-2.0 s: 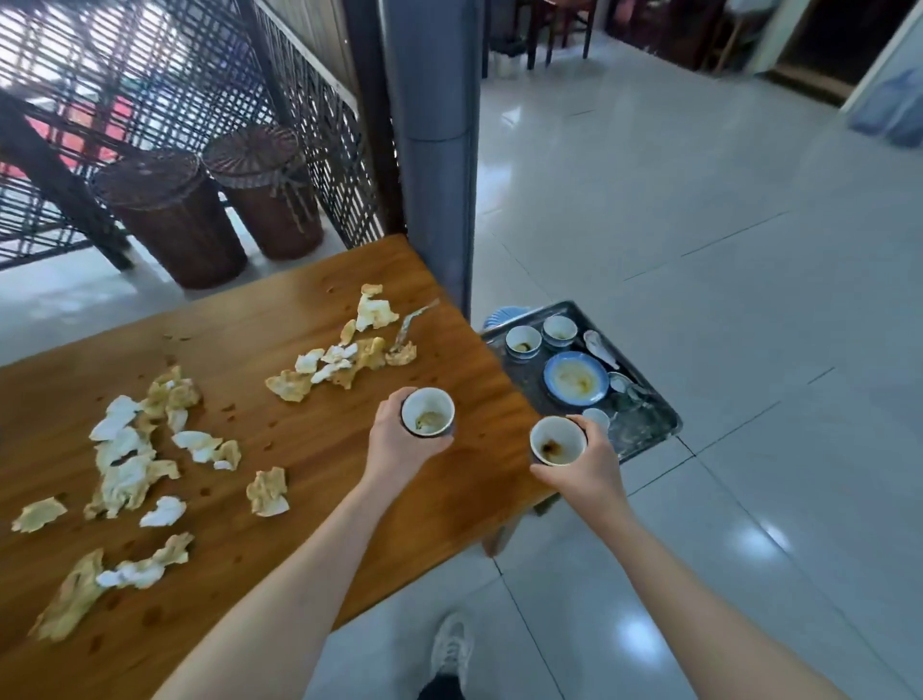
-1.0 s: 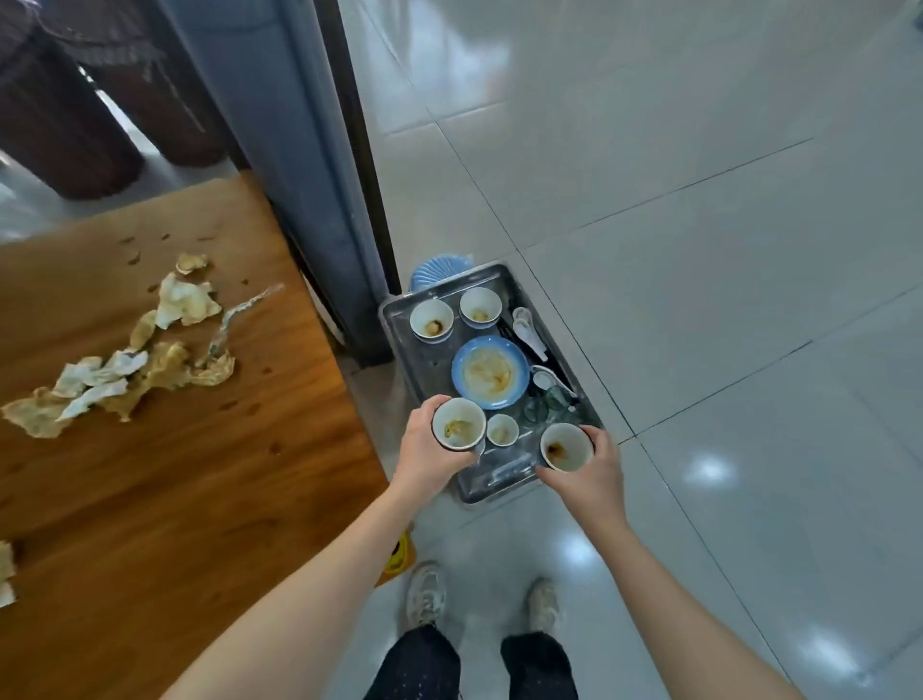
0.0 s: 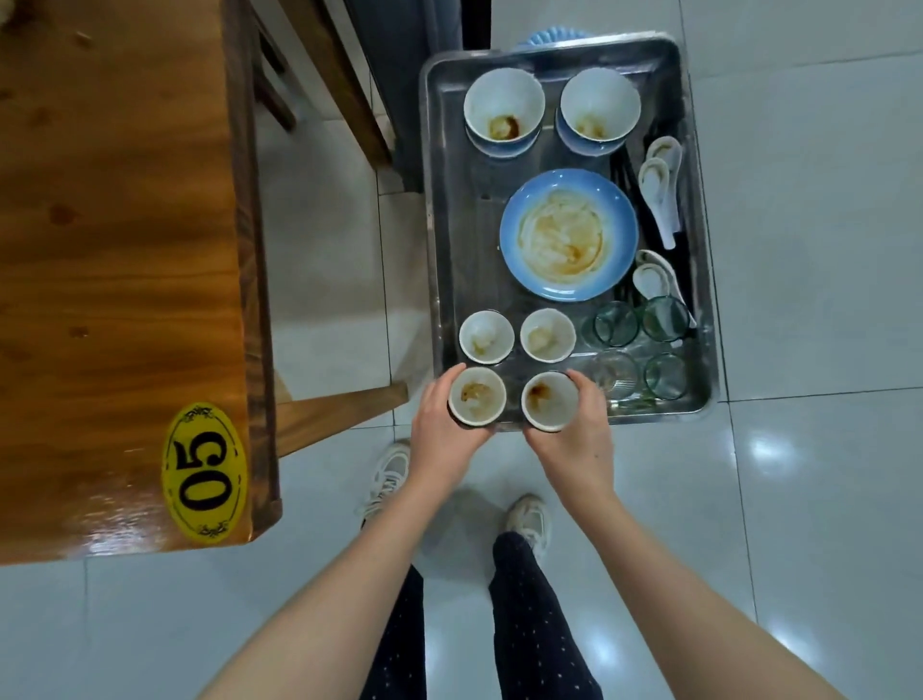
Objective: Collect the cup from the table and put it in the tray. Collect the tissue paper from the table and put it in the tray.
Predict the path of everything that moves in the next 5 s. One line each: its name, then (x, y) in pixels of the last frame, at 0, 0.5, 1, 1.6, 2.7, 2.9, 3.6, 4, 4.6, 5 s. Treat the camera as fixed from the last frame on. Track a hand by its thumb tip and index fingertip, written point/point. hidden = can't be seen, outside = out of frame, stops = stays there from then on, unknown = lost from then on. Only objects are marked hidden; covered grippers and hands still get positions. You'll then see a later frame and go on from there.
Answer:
left hand: (503, 424)/(464, 365) (497, 422)/(456, 356) (472, 448)/(440, 354) outside outside outside outside outside outside outside
right hand: (527, 424)/(564, 373) (530, 419)/(567, 366) (593, 448)/(601, 382) (570, 303)/(509, 133) outside outside outside outside outside outside

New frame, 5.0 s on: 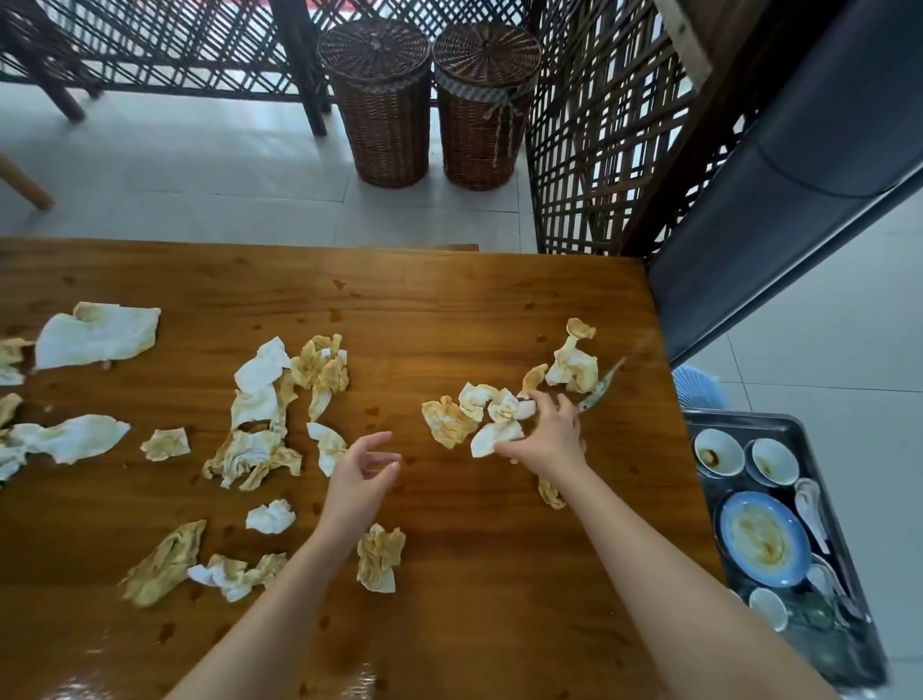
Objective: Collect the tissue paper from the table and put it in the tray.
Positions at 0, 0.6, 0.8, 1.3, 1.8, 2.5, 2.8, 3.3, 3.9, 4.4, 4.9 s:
white and brown tissues with plastic wrapper: (512, 421) (506, 435) (542, 417) (640, 468) (665, 502) (691, 506) (750, 516) (793, 532) (785, 537) stops
bunch of brown-stained tissue scraps: (454, 416) (454, 416) (454, 416) (472, 405) (522, 447) (567, 451) (648, 468) (736, 487) (686, 509) (686, 509) hidden
left hand: (398, 459)/(391, 431) (391, 457)/(385, 430) (414, 445)/(408, 415) (521, 472)/(496, 393) (557, 495)/(553, 444) (591, 480)/(603, 449) (716, 505)/(719, 477) (852, 526)/(861, 490) (820, 518)/(788, 443) (632, 448)/(624, 411) (498, 418)/(487, 384)
right hand: (496, 446)/(527, 394) (506, 434)/(514, 417) (538, 417)/(547, 398) (636, 465)/(648, 455) (669, 502)/(678, 491) (726, 516)/(734, 512) (820, 539)/(832, 538) (893, 576)/(897, 534) (897, 546)/(911, 504) (744, 468)/(739, 436) (578, 391)/(593, 347)

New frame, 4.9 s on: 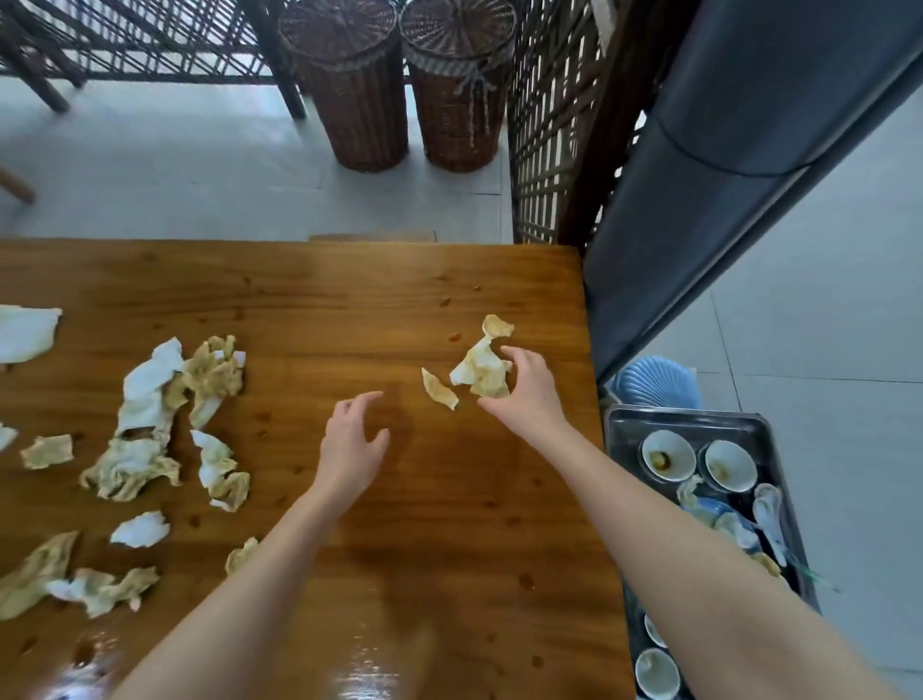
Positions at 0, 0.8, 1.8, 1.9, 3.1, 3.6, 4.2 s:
crumpled cream tissue bunch: (483, 367) (472, 389) (372, 532) (373, 525) (426, 532) (485, 527) (691, 543)
crumpled brown and white tissue wad: (241, 556) (241, 556) (241, 556) (241, 556) (263, 519) (294, 506) (562, 522)
left hand: (385, 427)/(378, 389) (345, 426)/(340, 392) (204, 632)/(188, 579) (226, 621)/(202, 561) (240, 539)/(258, 516) (266, 540)/(292, 524) (567, 559)/(602, 523)
right hand: (478, 396)/(501, 348) (458, 390)/(467, 361) (355, 571)/(334, 548) (349, 566)/(329, 542) (371, 566)/(361, 538) (441, 570)/(431, 540) (757, 616)/(724, 565)

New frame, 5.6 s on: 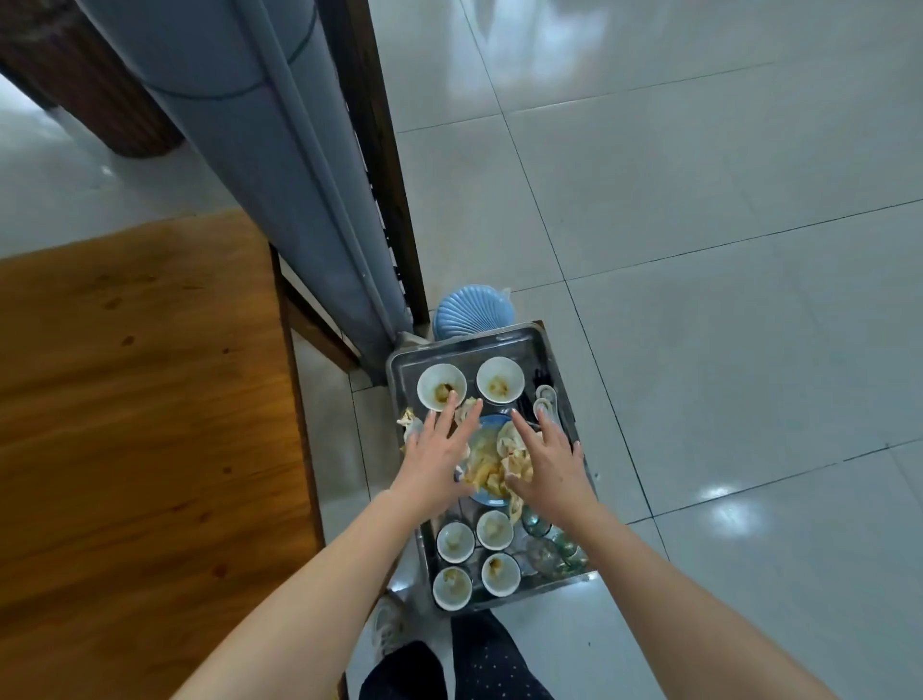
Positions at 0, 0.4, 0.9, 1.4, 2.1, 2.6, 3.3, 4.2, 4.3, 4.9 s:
left hand: (470, 485)/(478, 399) (434, 463)/(430, 392) (337, 474)/(322, 412) (156, 598)/(129, 537) outside outside outside outside outside outside
right hand: (506, 473)/(515, 409) (508, 455)/(506, 402) (453, 451)/(433, 403) (310, 561)/(281, 504) (82, 658)/(37, 609) outside outside outside outside outside

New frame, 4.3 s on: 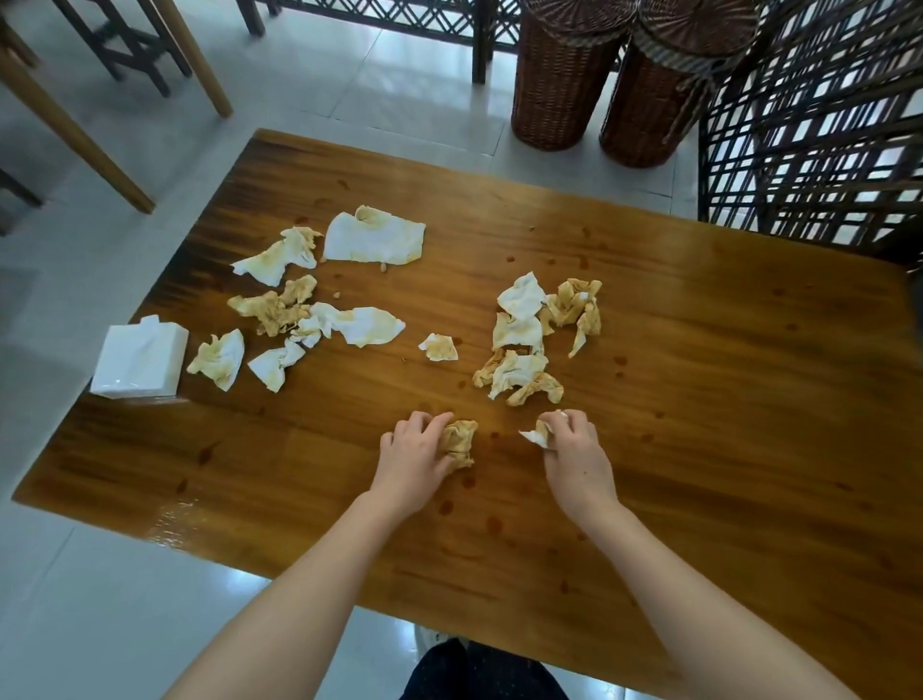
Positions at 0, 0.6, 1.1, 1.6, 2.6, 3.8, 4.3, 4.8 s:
brown soaked tissue bunch: (457, 440) (444, 380) (450, 353) (523, 368) (631, 398) outside outside outside
twisted white and brown tissue bunch: (539, 433) (569, 402) (579, 410) (589, 408) (743, 545) outside outside outside
left hand: (455, 451)/(449, 408) (435, 382)/(436, 364) (444, 360)/(447, 317) (513, 372)/(518, 346) (586, 406)/(621, 375) outside outside outside
right hand: (553, 444)/(541, 414) (581, 415)/(570, 383) (584, 427)/(581, 394) (594, 431)/(592, 396) (732, 560)/(742, 520) outside outside outside

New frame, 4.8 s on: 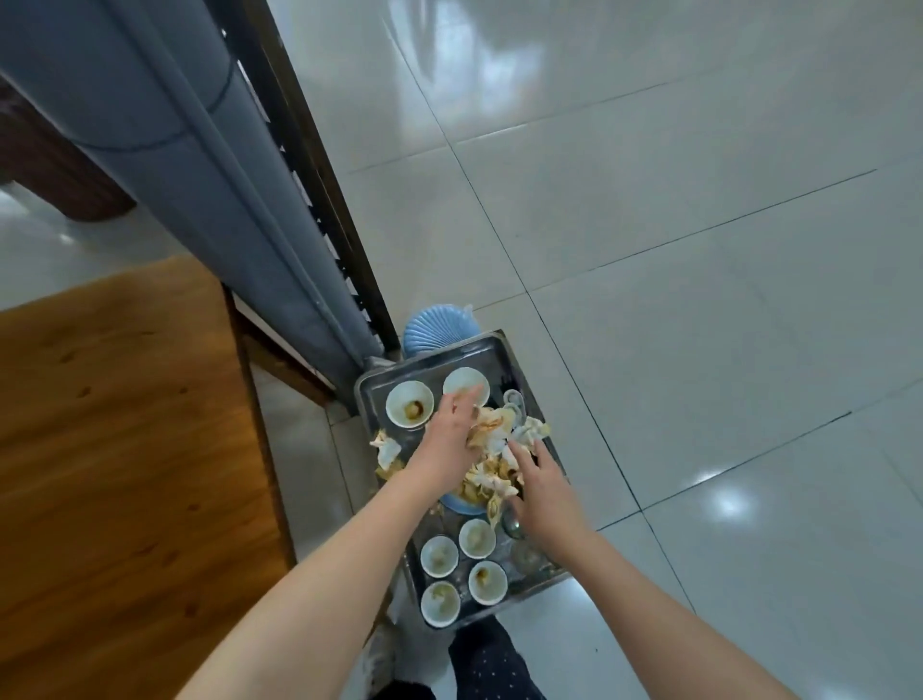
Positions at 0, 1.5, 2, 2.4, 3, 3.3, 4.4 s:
brown soaked tissue bunch: (490, 426) outside hidden hidden hidden hidden hidden
twisted white and brown tissue bunch: (502, 491) outside hidden hidden hidden hidden hidden
left hand: (473, 448)/(479, 386) outside outside outside outside outside outside
right hand: (511, 492)/(511, 437) outside outside outside outside outside outside

